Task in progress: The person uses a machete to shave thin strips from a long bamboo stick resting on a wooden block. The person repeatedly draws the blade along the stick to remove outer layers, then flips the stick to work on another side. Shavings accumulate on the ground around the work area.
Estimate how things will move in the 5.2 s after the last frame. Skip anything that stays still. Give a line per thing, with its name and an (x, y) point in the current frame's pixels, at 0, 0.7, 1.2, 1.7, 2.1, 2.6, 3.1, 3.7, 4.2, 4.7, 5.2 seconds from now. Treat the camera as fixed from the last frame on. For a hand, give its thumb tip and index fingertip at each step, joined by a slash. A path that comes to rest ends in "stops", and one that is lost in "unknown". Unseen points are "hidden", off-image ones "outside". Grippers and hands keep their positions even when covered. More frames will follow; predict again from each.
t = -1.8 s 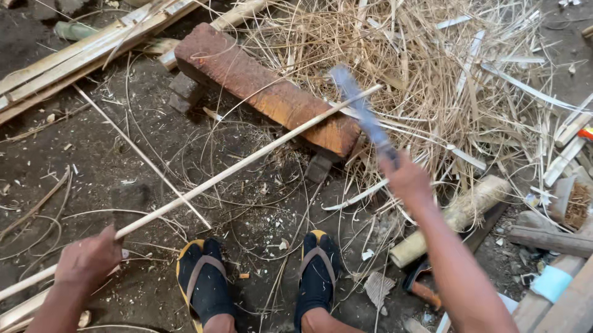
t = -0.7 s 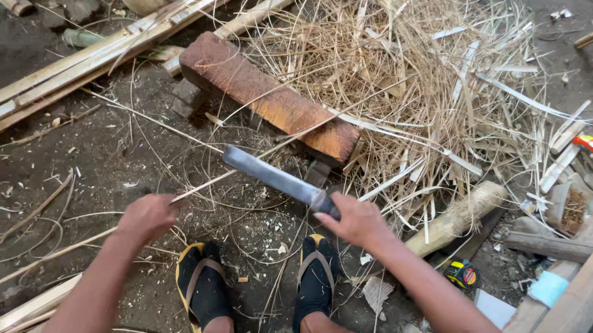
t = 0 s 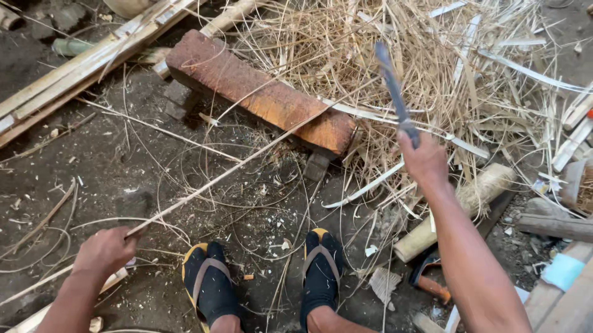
machete with blue handle end: (397, 95) (379, 130) (354, 106) (354, 106) (354, 106) (354, 106) (354, 106) (354, 106) (354, 106) (354, 106) (365, 124)
thin shaved bamboo stick: (190, 196) (187, 200) (32, 300) outside outside outside outside outside hidden hidden hidden
long bamboo stick with nodes: (88, 69) (88, 69) (88, 69) (88, 69) (88, 69) (88, 69) (88, 69) (88, 69) outside (161, 41) (365, 48)
left hand: (130, 240)/(127, 239) (176, 215)/(169, 216) (210, 223)/(209, 219) (117, 297)/(99, 284) outside outside (52, 320)/(20, 314) (54, 161)/(53, 152) (13, 148)/(6, 138) (87, 146)/(69, 124) (328, 185)/(330, 164)
right hand: (395, 137)/(403, 151) (369, 159)/(381, 160) (312, 152)/(316, 150) (152, 255)/(157, 245) outside/(155, 316) outside (114, 279)/(110, 261) (79, 147)/(69, 135) (56, 99)/(45, 96) (329, 45)/(315, 23) (356, 139)/(363, 130)

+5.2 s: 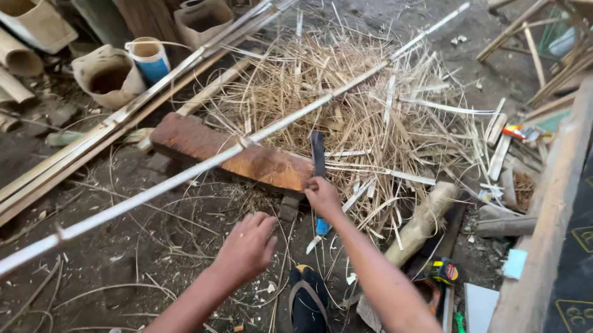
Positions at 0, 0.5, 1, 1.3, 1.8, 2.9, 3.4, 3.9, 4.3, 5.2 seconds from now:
machete with blue handle end: (320, 172) (319, 185) (316, 177) (272, 178) (276, 191) (250, 183) (205, 203) (225, 171) (221, 173) (124, 269)
long bamboo stick with nodes: (255, 139) (255, 139) (212, 146) (194, 142) (175, 128) (237, 107) (254, 124) (241, 116) (238, 122) (229, 124)
left hand: (275, 237)/(275, 217) (254, 234)/(251, 219) (122, 223)/(103, 210) (91, 214)/(78, 207) (174, 148)/(175, 144) (149, 218)/(139, 215) (253, 154)/(247, 139) (249, 138)/(251, 134) (243, 138)/(249, 134) (247, 133)/(254, 134)
right hand: (309, 188)/(315, 179) (318, 207)/(326, 206) (300, 208)/(309, 202) (265, 217)/(275, 208) (267, 222)/(276, 214) (261, 212)/(262, 208) (233, 229)/(232, 215) (230, 199)/(232, 199) (222, 204)/(226, 210) (167, 273)/(171, 269)

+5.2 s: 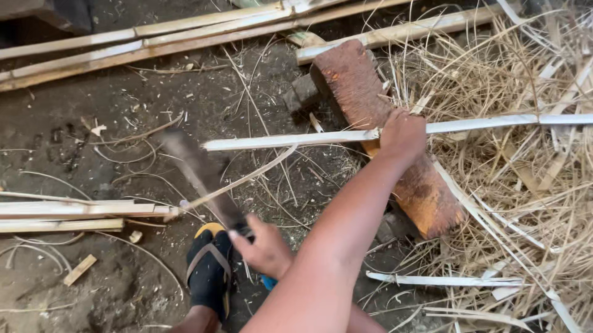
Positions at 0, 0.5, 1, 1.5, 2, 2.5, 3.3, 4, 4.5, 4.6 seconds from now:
machete with blue handle end: (213, 194) (371, 143) (361, 157) (230, 170) (243, 186) (366, 135) (197, 184) (327, 158) (205, 202) (251, 176)
long bamboo stick with nodes: (408, 130) (432, 127) (432, 139) (407, 126) (411, 128) (425, 124) (414, 129) (414, 121) (402, 129) (401, 124)
right hand: (239, 233)/(245, 227) (346, 200)/(356, 187) (319, 196)/(320, 200) (245, 207)/(250, 208) (260, 233)/(269, 234) (364, 196)/(356, 190) (229, 220)/(236, 209) (344, 208)/(348, 201) (236, 230)/(247, 228) (263, 219)/(270, 219)

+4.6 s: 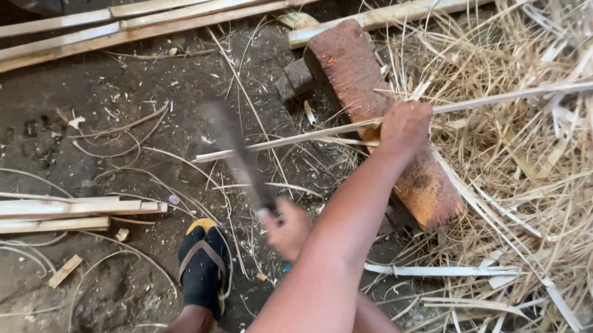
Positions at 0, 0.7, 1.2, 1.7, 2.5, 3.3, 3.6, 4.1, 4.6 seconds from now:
machete with blue handle end: (248, 171) (261, 162) (331, 147) (383, 126) (221, 145) (297, 139) (285, 135) (325, 138) (398, 216)
long bamboo stick with nodes: (403, 116) (403, 112) (409, 111) (415, 114) (408, 109) (409, 109) (398, 111) (419, 117) (517, 138)
left hand: (418, 121)/(421, 128) (419, 114)/(423, 122) (428, 118)/(428, 105) (442, 111)/(435, 114) (444, 113)/(436, 112) (443, 121)/(433, 124) (444, 116)/(434, 123) (453, 108)/(456, 88) (232, 184)/(222, 181)
right hand: (262, 216)/(269, 216) (247, 203)/(253, 204) (325, 193)/(326, 192) (348, 189)/(347, 191) (245, 186)/(252, 191) (301, 175)/(303, 180) (264, 171)/(268, 174) (312, 194)/(317, 197) (398, 311)/(415, 300)

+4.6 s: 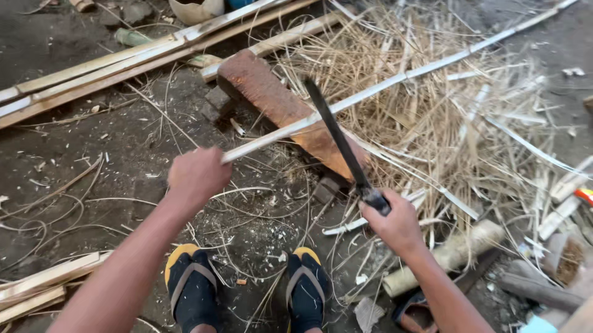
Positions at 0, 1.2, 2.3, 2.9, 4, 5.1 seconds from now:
machete with blue handle end: (345, 148) (329, 189) (290, 220) (333, 170) (333, 164) (305, 182)
long bamboo stick with nodes: (389, 83) (388, 142) (383, 151) (359, 143) (304, 163) (308, 160)
left hand: (225, 163)/(216, 165) (274, 218)/(264, 223) (249, 231)/(237, 230) (229, 236)/(219, 237) (195, 232)/(188, 234) (222, 217)/(215, 221)
right hand: (363, 208)/(372, 200) (334, 233)/(347, 241) (335, 241)/(348, 242) (338, 215)/(349, 216) (336, 210)/(351, 220) (324, 222)/(338, 230)

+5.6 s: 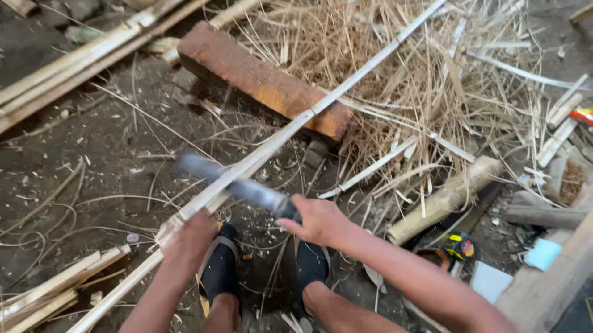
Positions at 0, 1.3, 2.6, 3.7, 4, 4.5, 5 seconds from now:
machete with blue handle end: (244, 188) (342, 118) (282, 153) (357, 121) (275, 173) (274, 177) (292, 160)
long bamboo stick with nodes: (273, 146) (278, 136) (278, 138) (285, 140) (280, 139) (283, 147) (272, 146)
left hand: (203, 227)/(197, 217) (196, 207)/(193, 203) (185, 209)/(179, 211) (178, 224)/(170, 215) (162, 230)/(155, 232) (227, 200)/(214, 199) (194, 216)/(183, 218)
right hand: (299, 214)/(311, 205) (341, 162)/(354, 166) (320, 177)/(336, 172) (352, 159)/(365, 163) (320, 194)/(336, 190) (311, 207)/(325, 198) (321, 195)/(339, 190)

